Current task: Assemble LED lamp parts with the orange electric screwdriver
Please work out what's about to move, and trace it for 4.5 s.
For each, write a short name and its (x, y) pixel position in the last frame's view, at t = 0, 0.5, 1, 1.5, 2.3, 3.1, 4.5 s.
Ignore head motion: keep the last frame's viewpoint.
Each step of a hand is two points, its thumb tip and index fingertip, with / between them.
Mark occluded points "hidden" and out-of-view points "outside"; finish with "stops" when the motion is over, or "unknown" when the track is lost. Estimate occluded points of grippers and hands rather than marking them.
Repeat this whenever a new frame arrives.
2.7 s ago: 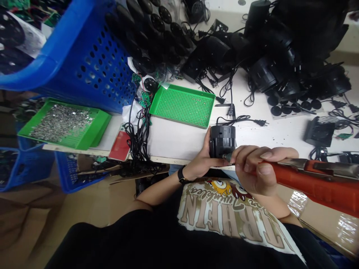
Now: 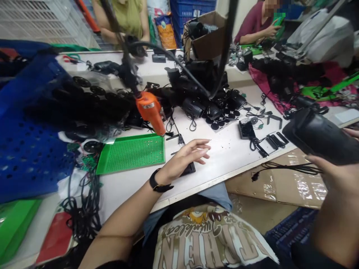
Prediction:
empty black housing half-shell: (246, 129) (246, 129) (246, 129) (246, 129) (238, 131) (223, 147) hidden
left hand: (206, 150)/(210, 142) (190, 164)/(191, 160) (184, 167)/(186, 162) (184, 168)/(185, 162) (184, 173)/(186, 167) (224, 149)/(221, 147) (137, 160)/(137, 159)

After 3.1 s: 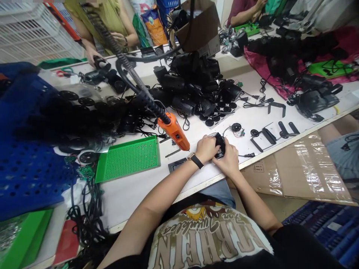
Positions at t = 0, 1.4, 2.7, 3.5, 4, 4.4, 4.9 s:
thin black pattern discs: hidden (132, 167) (161, 173) (159, 175) (157, 176) (158, 177) (131, 162)
left hand: (219, 147)/(216, 145) (127, 168)/(129, 166) (146, 184)/(156, 181) unknown

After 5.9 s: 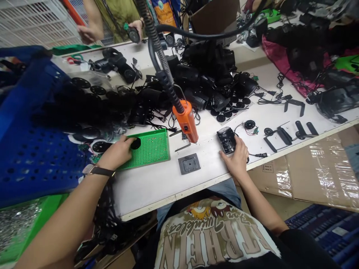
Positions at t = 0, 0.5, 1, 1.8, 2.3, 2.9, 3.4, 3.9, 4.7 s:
empty black housing half-shell: (227, 140) (213, 161) (171, 177) (169, 178) (169, 180) (171, 179) (171, 181) (171, 180) (165, 180)
left hand: (130, 149)/(136, 138) (191, 180)/(189, 155) (163, 166)/(166, 159) (160, 167)/(165, 164) (161, 168)/(164, 165) (161, 173)/(160, 167) (156, 178)/(157, 170) (156, 180)/(157, 170) (163, 179)/(148, 167)
right hand: (222, 150)/(236, 136) (209, 175)/(222, 153) (244, 138)/(253, 126) (335, 118)/outside (338, 120)/(350, 121) (268, 130)/(281, 117) (206, 173)/(207, 160) (229, 163)/(246, 154) (258, 149)/(253, 131)

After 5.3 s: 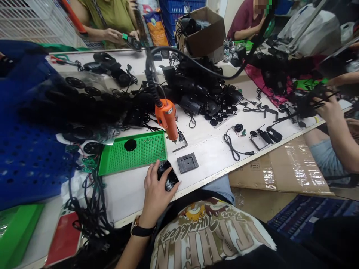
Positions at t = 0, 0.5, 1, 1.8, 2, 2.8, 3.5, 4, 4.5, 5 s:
empty black housing half-shell: (167, 176) (163, 176) (162, 177) (198, 138) (204, 130) stops
black lamp half-shell with lens: hidden hidden (215, 155) (204, 169) (199, 167) (171, 180) (170, 183) (169, 184) (171, 183) (175, 182)
LED module with disc and wires: hidden hidden (220, 158) (208, 172) (204, 169) (172, 181) (171, 192) (169, 191) (173, 191) (177, 191)
left hand: (178, 181)/(172, 169) (172, 183)/(165, 165) (159, 177)/(139, 168) unknown

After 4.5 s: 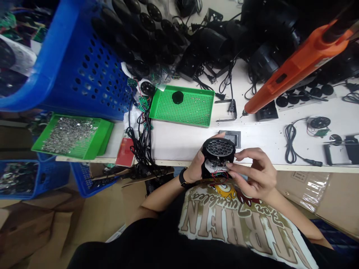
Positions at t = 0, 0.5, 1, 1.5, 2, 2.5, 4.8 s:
black lamp half-shell with lens: (218, 157) (221, 157) (218, 148) (217, 147) (218, 149) (222, 158) (217, 158)
LED module with disc and wires: (217, 166) (220, 167) (218, 149) (217, 146) (218, 149) (222, 168) (235, 157)
left hand: (200, 151)/(223, 135) (205, 153)/(224, 137) (206, 129)/(229, 133) (204, 130)/(227, 133) (205, 131)/(227, 134) (209, 155)/(223, 137) (211, 143)/(224, 143)
right hand: (231, 171)/(228, 166) (234, 172)/(231, 168) (236, 158)/(233, 154) (234, 160)/(231, 155) (235, 154)/(234, 149) (237, 173)/(233, 169) (240, 157)/(243, 160)

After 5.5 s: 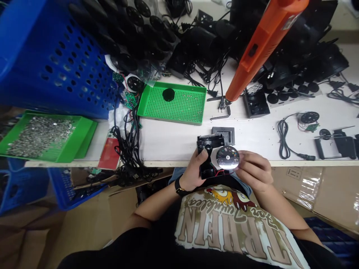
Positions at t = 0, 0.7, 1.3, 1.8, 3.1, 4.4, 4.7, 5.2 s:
black lamp half-shell with lens: (210, 155) (209, 158) (211, 157) (211, 156) (217, 160) (205, 151) (190, 143) (187, 144)
LED module with disc and wires: (227, 158) (225, 162) (225, 162) (224, 161) (222, 154) (227, 154) (236, 157) (236, 159)
left hand: (207, 149)/(218, 140) (216, 160)/(214, 137) (215, 159)/(215, 137) (214, 157)/(215, 139) (216, 144)/(227, 145) (196, 137)/(213, 139) (179, 130)/(192, 133) (185, 132)/(183, 134)
right hand: (234, 168)/(231, 178) (231, 173)/(226, 178) (232, 174)/(227, 179) (231, 170)/(228, 176) (231, 155)/(230, 157) (233, 166)/(229, 171) (238, 170)/(232, 179) (240, 169)/(238, 176)

